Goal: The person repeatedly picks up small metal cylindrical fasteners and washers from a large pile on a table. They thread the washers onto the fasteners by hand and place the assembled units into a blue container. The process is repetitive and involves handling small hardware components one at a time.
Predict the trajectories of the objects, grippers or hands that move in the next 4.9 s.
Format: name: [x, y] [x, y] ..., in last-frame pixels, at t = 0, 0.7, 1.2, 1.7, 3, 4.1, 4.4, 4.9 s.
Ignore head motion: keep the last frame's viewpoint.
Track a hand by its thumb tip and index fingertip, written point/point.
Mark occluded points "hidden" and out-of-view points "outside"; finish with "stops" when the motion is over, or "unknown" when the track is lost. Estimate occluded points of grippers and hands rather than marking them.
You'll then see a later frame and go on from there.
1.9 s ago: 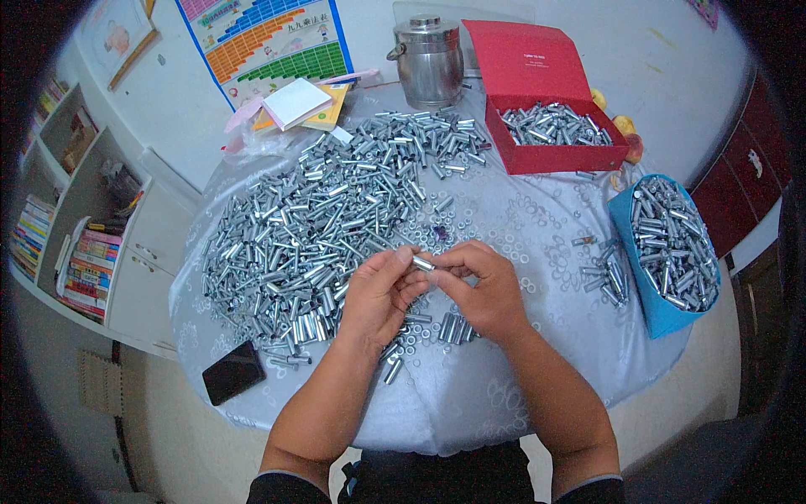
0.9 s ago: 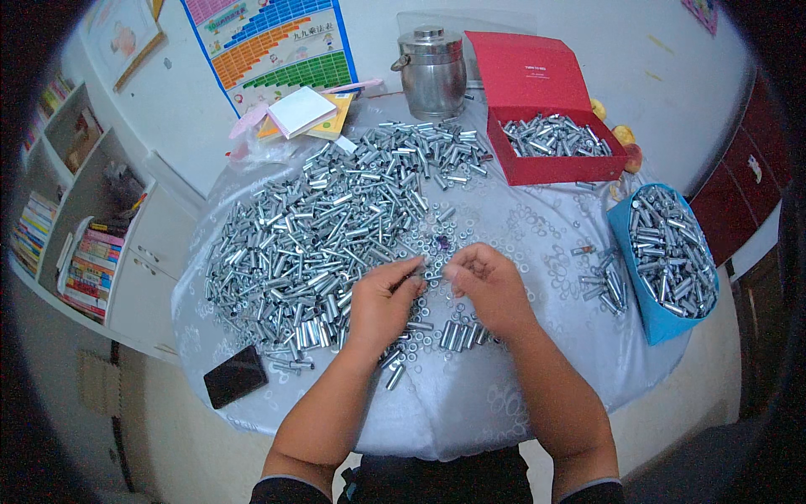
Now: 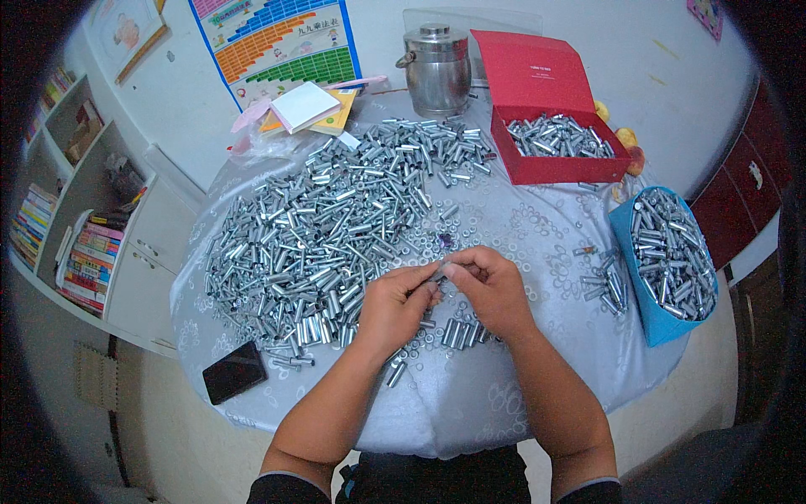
silver sleeve anchor bolt: [437, 273] [417, 247] [421, 249] [429, 255] [426, 254] [440, 260] stops
left hand: [428, 286]/[436, 265] [400, 258]/[406, 247] [405, 260]/[409, 248] [414, 266]/[419, 254] [410, 263]/[418, 254] [421, 269]/[427, 260] stops
right hand: [452, 268]/[449, 264] [470, 275]/[471, 267] [447, 291]/[452, 286] [459, 268]/[462, 264] [476, 264]/[474, 259] [466, 255]/[461, 246] [467, 254]/[472, 270] [468, 250]/[466, 269]

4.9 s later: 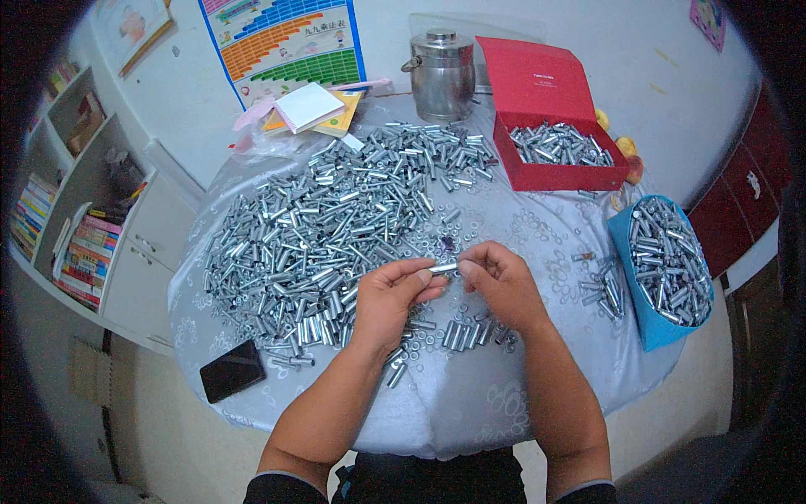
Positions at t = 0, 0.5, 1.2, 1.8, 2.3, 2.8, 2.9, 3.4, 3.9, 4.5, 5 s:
silver sleeve anchor bolt: [443, 268] [444, 268] [446, 268] [444, 270] [446, 269] [445, 266] [444, 267] [490, 257] [502, 247] [495, 247] [505, 244]
small purple object: [448, 242] [448, 242] [448, 242] [448, 242] [448, 242] [448, 242] [448, 242] [448, 242] [448, 242] [444, 245] [490, 289]
bunch of metal bolts and sleeves: hidden hidden hidden hidden hidden hidden hidden [345, 209] [347, 200] [395, 231] [431, 262]
left hand: [427, 274]/[433, 264] [427, 274]/[433, 264] [427, 275]/[433, 262] [429, 276]/[433, 264] [428, 271]/[433, 263] [432, 275]/[435, 264] [433, 275]/[436, 264] [428, 270]/[419, 252] [388, 209]/[352, 191] [434, 249]/[402, 233] [457, 290]/[442, 264]
right hand: [470, 254]/[468, 273] [468, 256]/[465, 275] [468, 260]/[468, 277] [468, 260]/[466, 271] [468, 259]/[466, 263] [464, 265]/[462, 258] [465, 267]/[464, 264] [509, 243]/[503, 248] [522, 234]/[518, 247] [514, 233]/[507, 242] [521, 229]/[515, 237]

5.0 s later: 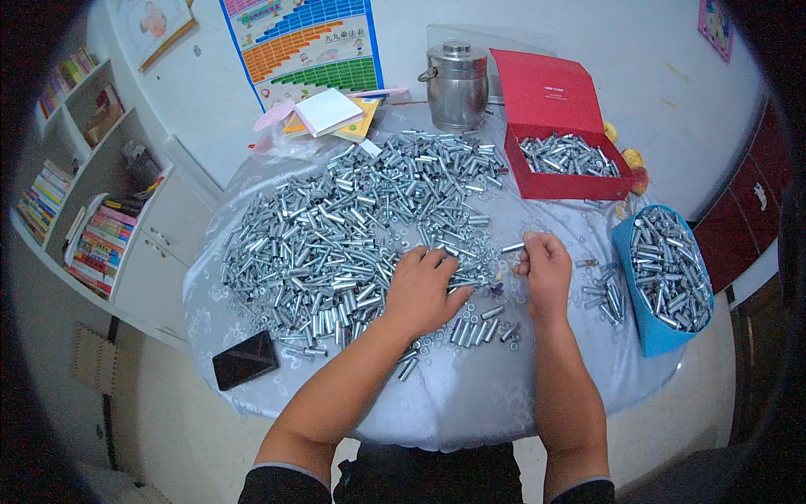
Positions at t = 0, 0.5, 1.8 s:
silver sleeve anchor bolt: [513, 248] [508, 249] [588, 232]
bunch of metal bolts and sleeves: [443, 262] [434, 287] [442, 284]
left hand: [467, 290]/[454, 266] [451, 332]/[456, 295] [458, 346]/[474, 301]
right hand: [529, 235]/[523, 242] [524, 241]/[521, 246] [503, 262]/[505, 257]

